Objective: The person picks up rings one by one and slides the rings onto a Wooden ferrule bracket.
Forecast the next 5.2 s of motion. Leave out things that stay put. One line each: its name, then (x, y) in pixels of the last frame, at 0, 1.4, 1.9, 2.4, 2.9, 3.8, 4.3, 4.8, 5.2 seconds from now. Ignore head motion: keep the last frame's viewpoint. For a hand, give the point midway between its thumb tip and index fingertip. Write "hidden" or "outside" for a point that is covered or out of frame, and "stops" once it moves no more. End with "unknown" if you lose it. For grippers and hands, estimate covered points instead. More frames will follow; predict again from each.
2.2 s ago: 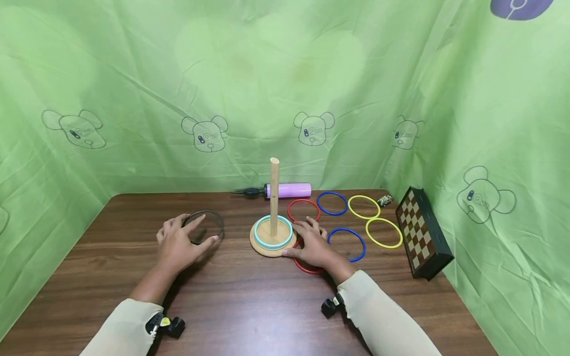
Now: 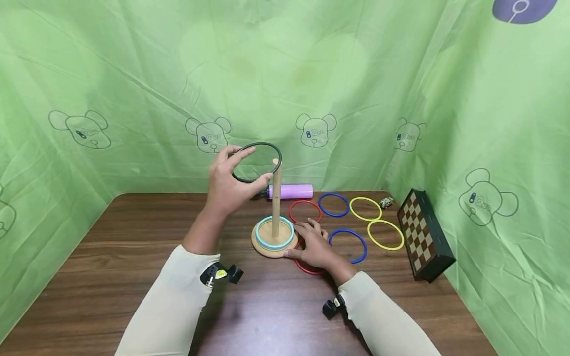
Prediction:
black ring: (256, 163) (275, 220) (276, 230) stops
left hand: (261, 162) (275, 222) (274, 228) (275, 229) (275, 231) (275, 231) (267, 230) (262, 239) (262, 240)

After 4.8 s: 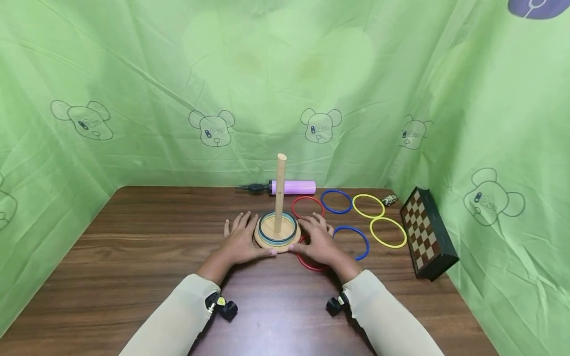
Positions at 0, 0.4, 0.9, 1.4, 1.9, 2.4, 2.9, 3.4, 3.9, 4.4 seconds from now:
blue ring: (350, 243) (350, 243) (350, 243) (350, 243) (350, 242) (352, 231) (340, 214) (332, 186) (308, 163) (288, 183)
right hand: (291, 235) (306, 232) (334, 235) (348, 246) (349, 248) (349, 235) (335, 217) (327, 188) (303, 167) (285, 182)

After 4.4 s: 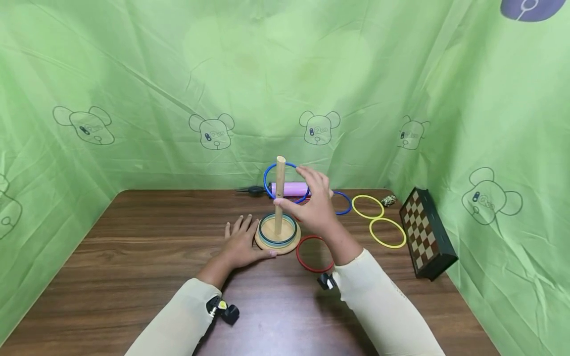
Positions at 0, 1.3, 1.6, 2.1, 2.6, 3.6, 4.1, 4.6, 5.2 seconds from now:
blue ring: (287, 184) (279, 222) (278, 224) stops
right hand: (284, 183) (276, 224) (275, 226) (276, 227) (275, 229) (327, 206) (335, 202) stops

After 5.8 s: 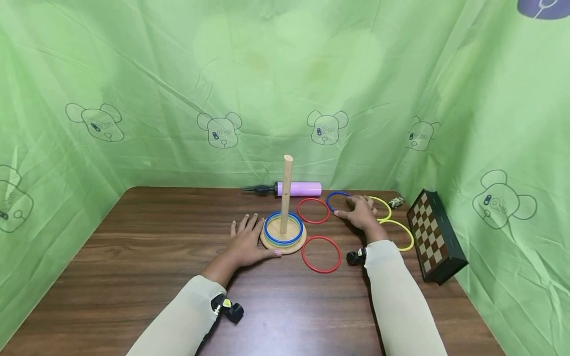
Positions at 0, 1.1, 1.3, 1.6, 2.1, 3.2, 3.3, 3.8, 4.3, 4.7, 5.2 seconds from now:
blue ring: (342, 204) (335, 200) (333, 194) (328, 190) (327, 180) (294, 171) (292, 177) (289, 204) (285, 216) (285, 220) (285, 223)
right hand: (341, 205) (333, 203) (330, 200) (326, 195) (325, 186) (296, 176) (295, 181) (291, 206) (287, 218) (286, 222) (285, 226)

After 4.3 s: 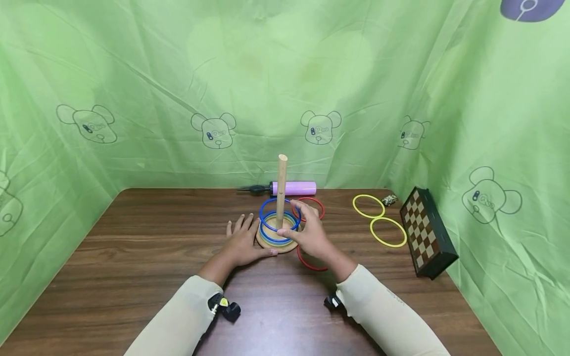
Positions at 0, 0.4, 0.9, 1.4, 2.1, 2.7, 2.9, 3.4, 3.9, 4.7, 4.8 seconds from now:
right hand: (283, 217) (282, 221) (281, 225) (281, 227) (280, 229) (296, 215) (304, 212) (315, 213) (319, 214) (313, 215) (313, 215)

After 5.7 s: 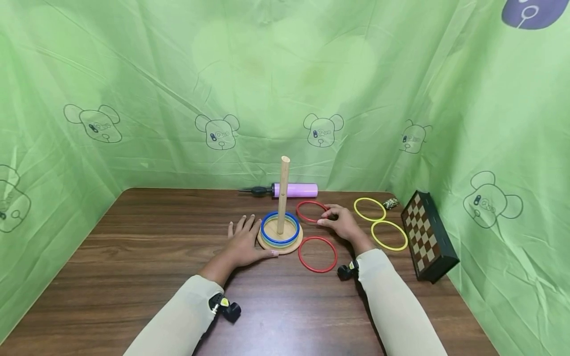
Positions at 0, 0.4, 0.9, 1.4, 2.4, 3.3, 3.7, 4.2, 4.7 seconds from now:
red ring: (312, 213) (314, 212) (313, 214) (314, 209) (312, 181) (304, 158) (290, 171) (285, 197) (284, 212)
right hand: (319, 222) (321, 224) (317, 220) (318, 213) (314, 189) (309, 166) (294, 178) (289, 203) (289, 216)

